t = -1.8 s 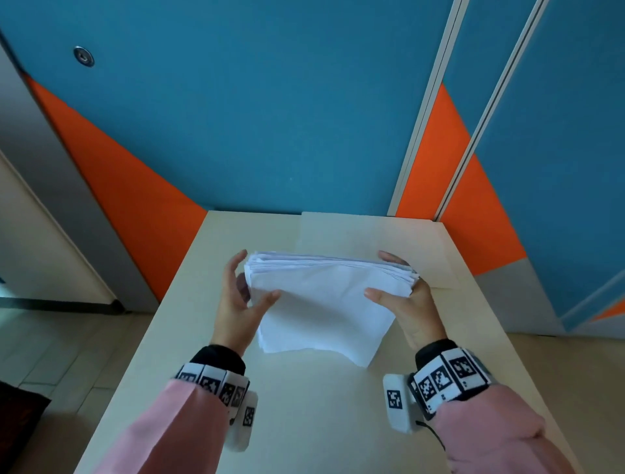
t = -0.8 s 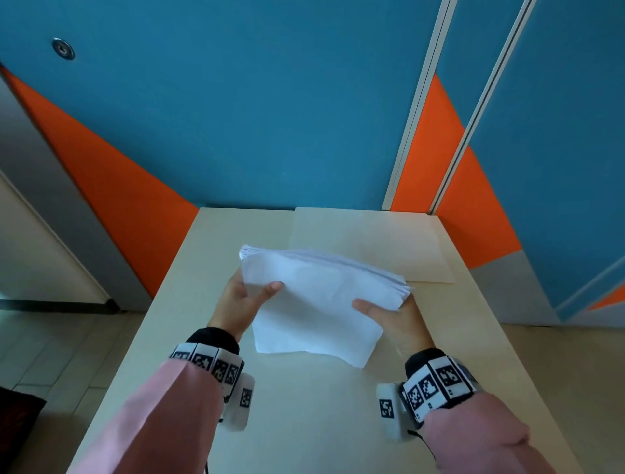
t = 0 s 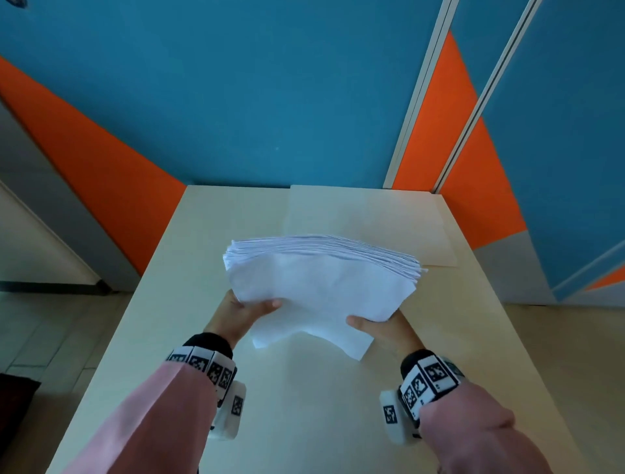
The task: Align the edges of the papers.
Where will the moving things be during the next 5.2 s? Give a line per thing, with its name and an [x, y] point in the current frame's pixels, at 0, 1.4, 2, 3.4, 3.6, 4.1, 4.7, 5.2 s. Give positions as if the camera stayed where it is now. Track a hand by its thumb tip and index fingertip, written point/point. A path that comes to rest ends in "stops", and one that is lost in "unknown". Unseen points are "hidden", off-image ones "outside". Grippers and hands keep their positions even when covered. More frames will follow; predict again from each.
stack of white papers: [320, 289] [309, 257] [308, 287] [334, 259] [335, 302] [338, 259] [336, 278] [334, 275]
left hand: [283, 303]/[277, 281] [240, 275]/[243, 270] [259, 295]/[249, 286] [280, 259]/[276, 242] [298, 298]/[279, 266] [300, 268]/[284, 254] [277, 253]/[255, 204] [279, 246]/[253, 206]
right hand: [342, 320]/[352, 297] [367, 275]/[374, 255] [356, 308]/[363, 287] [384, 252]/[392, 223] [369, 291]/[380, 275] [370, 269]/[384, 252] [412, 233]/[404, 237] [385, 260]/[411, 214]

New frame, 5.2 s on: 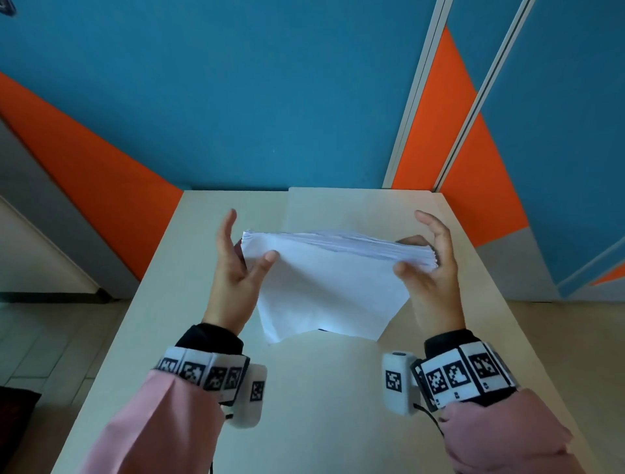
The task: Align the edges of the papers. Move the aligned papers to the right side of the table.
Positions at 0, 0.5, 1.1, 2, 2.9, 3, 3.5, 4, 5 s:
stack of white papers: [334, 281] [340, 274] [335, 287] [446, 271] [438, 287] [437, 291] [409, 337] [387, 335] [384, 351]
cream file folder: [367, 216] [367, 216] [367, 216] [393, 216] [384, 226] [376, 243] [321, 341] [298, 372] [421, 404]
left hand: [276, 251]/[248, 211] [297, 277]/[294, 266] [289, 274]/[296, 274] [314, 255]/[277, 257] [290, 272]/[277, 268] [277, 289]/[262, 279] [207, 374]/[196, 356] [189, 404]/[182, 384] [325, 347]/[336, 333]
right hand: [387, 264]/[413, 215] [372, 284]/[381, 268] [380, 309]/[379, 294] [493, 290]/[475, 293] [483, 303]/[472, 304] [483, 311]/[472, 312] [461, 363]/[449, 360] [430, 358]/[425, 356] [425, 363]/[432, 328]

